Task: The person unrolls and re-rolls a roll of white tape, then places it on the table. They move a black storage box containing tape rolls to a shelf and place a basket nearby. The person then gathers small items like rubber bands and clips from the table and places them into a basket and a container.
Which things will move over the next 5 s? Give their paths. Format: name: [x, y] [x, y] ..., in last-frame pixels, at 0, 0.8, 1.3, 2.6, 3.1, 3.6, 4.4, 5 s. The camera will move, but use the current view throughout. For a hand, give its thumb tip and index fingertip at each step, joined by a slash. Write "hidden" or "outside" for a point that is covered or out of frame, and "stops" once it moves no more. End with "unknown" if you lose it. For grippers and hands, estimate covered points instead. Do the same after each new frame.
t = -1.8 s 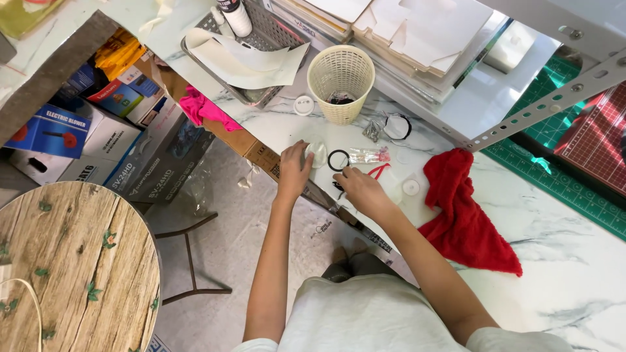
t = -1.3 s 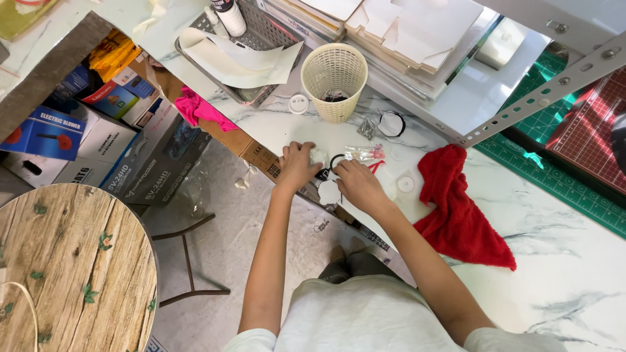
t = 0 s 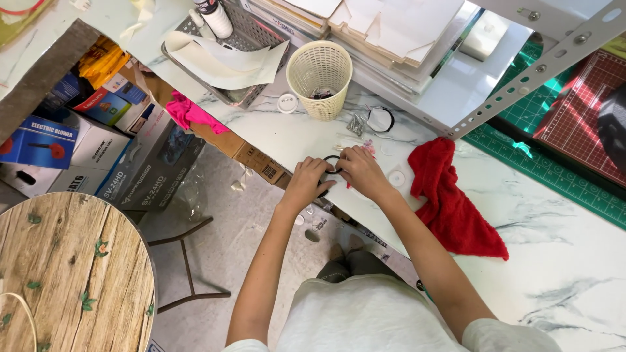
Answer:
black ring: [333, 164] [305, 153] [316, 155] [321, 149] [305, 127] [298, 122] [302, 130] [310, 131]
clear packet of silver metal pieces: hidden [336, 155] [328, 154] [320, 162] [308, 161] [307, 159] [305, 156] [323, 154]
small bag of metal clips: [356, 124] [356, 124] [356, 124] [350, 121] [334, 127] [324, 147] [322, 161] [334, 156]
left hand: [332, 182]/[329, 171] [309, 156]/[304, 148] [319, 156]/[324, 152] [304, 148]/[313, 141] [303, 137]/[314, 133] [321, 147]/[323, 145] [326, 159]/[325, 161] [325, 153]/[335, 145]
right hand: [342, 174]/[340, 170] [343, 157]/[337, 145] [338, 154]/[339, 146] [352, 139]/[348, 129] [334, 133]/[335, 127] [328, 146]/[326, 136] [333, 159]/[330, 151] [331, 168]/[329, 171]

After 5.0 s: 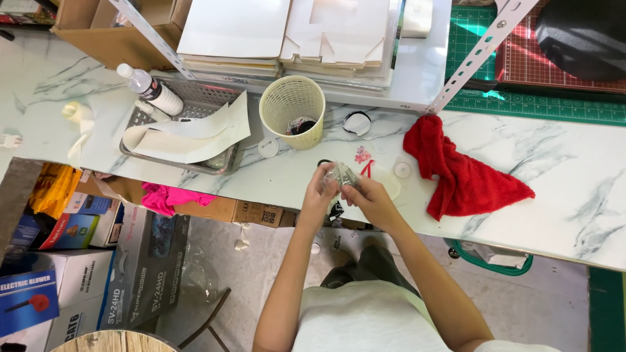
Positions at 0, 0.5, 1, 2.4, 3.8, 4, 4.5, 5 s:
black ring: [325, 166] [308, 176] [314, 176] [329, 160] [244, 207] [181, 231] [2, 293] outside
clear packet of silver metal pieces: [332, 179] [307, 200] [313, 199] [335, 172] [243, 220] [173, 245] outside outside
small bag of metal clips: [343, 176] [297, 189] [306, 190] [334, 169] [245, 218] [177, 242] outside outside
clear zip bag with red seal: [376, 177] [364, 192] [352, 192] [336, 154] [336, 154] [336, 154] hidden hidden
small packet of pink bits: [362, 154] [362, 154] [362, 154] [359, 157] [259, 202] [187, 223] [2, 274] outside
small white tape roll in clear packet: [402, 169] [402, 169] [402, 169] [393, 173] [260, 198] [186, 221] outside outside
left hand: [333, 177]/[336, 165] [289, 178]/[297, 184] [296, 178]/[304, 181] [348, 167]/[339, 171] [269, 209]/[264, 215] [206, 227]/[205, 232] [26, 278]/[32, 280] outside
right hand: [344, 188]/[342, 191] [368, 195]/[365, 169] [354, 192]/[353, 178] [388, 190]/[387, 166] [268, 193]/[282, 194] [205, 212]/[207, 208] [39, 257]/[37, 256] outside

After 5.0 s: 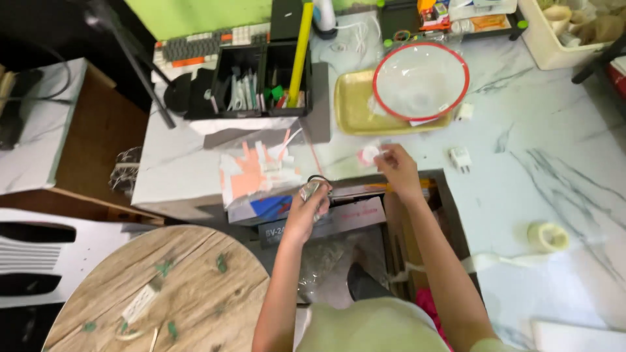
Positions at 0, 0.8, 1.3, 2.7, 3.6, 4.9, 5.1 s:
black ring: [319, 184] [391, 84] [400, 41] hidden hidden hidden hidden
clear packet of silver metal pieces: [311, 193] [378, 73] [378, 38] outside outside hidden hidden
small bag of metal clips: [310, 189] [379, 69] [379, 35] outside outside hidden hidden
small packet of pink bits: [368, 156] [372, 100] [374, 66] [374, 66] [374, 66] hidden hidden
small white tape roll in clear packet: [372, 154] [374, 99] [375, 66] [375, 66] [375, 66] hidden hidden
colorful rubber bands: [401, 37] [401, 37] [401, 37] [418, 18] [450, 70] outside outside
left hand: [324, 186]/[328, 188] [384, 92]/[387, 91] [388, 58]/[388, 58] [406, 24]/[411, 4] [455, 53]/[456, 53] outside outside
right hand: [374, 157]/[378, 149] [391, 91]/[395, 72] [404, 43]/[407, 28] [425, 3]/outside [460, 51]/[466, 51] outside outside

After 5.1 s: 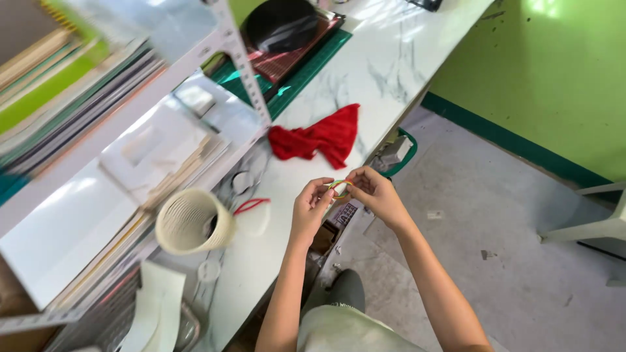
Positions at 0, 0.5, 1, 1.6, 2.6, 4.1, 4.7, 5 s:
colorful rubber bands: [338, 188] [370, 70] outside hidden hidden hidden hidden hidden
left hand: [332, 191]/[333, 182] [366, 88]/[364, 81] [324, 10]/outside outside [347, 308]/[327, 323] outside outside outside
right hand: [349, 186]/[348, 180] [372, 72]/[371, 66] outside outside [339, 303]/[324, 314] outside outside outside

